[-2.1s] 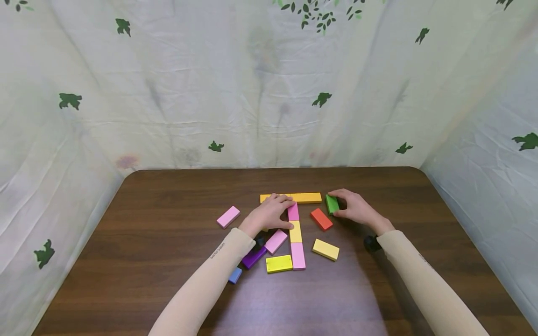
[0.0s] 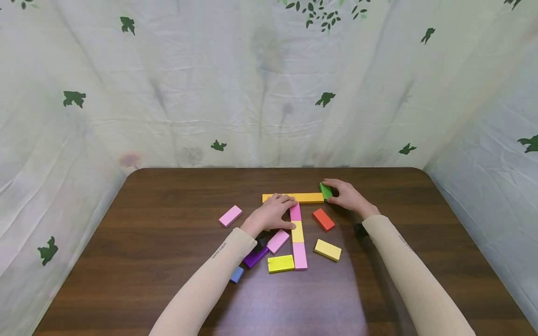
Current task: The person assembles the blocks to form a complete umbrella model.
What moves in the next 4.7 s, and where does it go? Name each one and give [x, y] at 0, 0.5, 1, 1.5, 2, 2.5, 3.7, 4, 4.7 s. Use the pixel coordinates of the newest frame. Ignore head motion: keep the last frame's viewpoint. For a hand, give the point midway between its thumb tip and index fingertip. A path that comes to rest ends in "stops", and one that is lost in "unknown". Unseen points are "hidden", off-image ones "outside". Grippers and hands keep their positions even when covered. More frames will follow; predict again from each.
red block: [324, 219] [324, 219] [324, 219] [324, 219] [323, 220] [323, 220] [325, 199] [325, 194] [324, 186]
right hand: [317, 190] [322, 189] [321, 196] [315, 210] [312, 220] [311, 220] [314, 199] [314, 193] [314, 185]

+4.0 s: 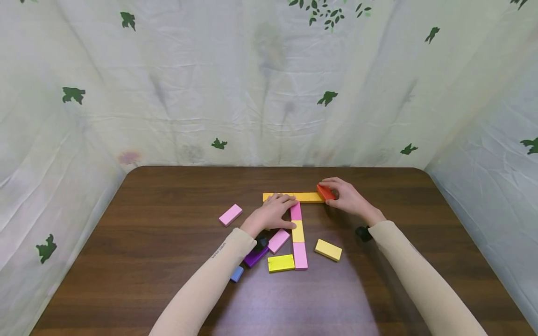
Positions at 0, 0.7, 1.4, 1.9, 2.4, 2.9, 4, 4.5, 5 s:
red block: [325, 193] [325, 186] [325, 179] [323, 175] stops
right hand: [314, 192] [315, 185] [315, 179] [314, 175] [312, 172] [311, 171] [314, 176] [316, 178] [317, 181]

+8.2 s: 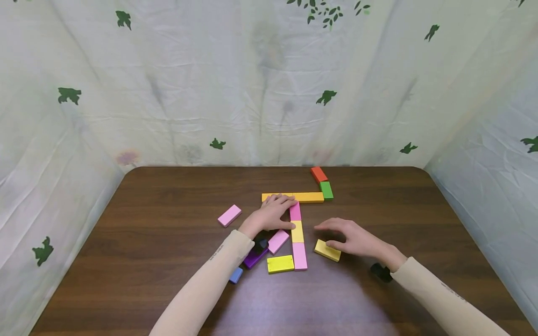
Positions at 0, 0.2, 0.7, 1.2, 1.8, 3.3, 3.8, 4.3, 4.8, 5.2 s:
pale yellow block: [327, 250] [327, 250] [327, 250] [327, 249] [327, 236] [309, 186] [305, 181] [304, 181] [303, 182] [302, 177]
right hand: [312, 236] [312, 244] [314, 251] [316, 249] [317, 235] [301, 186] [299, 181] [297, 181] [302, 185] [301, 183]

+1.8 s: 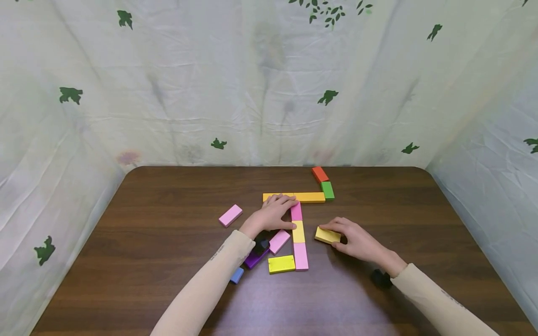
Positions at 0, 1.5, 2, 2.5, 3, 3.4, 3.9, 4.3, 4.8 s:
pale yellow block: [328, 236] [310, 186] [307, 181] [305, 181] [304, 182] [303, 177] [302, 173] [302, 171] [302, 169]
right hand: [318, 236] [303, 186] [300, 181] [298, 181] [304, 185] [303, 183] [301, 180] stops

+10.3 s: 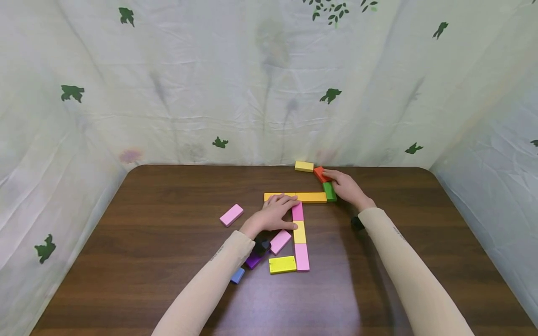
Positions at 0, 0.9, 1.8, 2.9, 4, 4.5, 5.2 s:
pale yellow block: hidden [270, 221] [270, 221] [271, 215] [272, 187] [273, 182] [273, 183]
left hand: [292, 213] [284, 209] [265, 222] [268, 221] [269, 193] [269, 187] [268, 185]
right hand: [319, 176] [308, 190] [293, 205] unknown

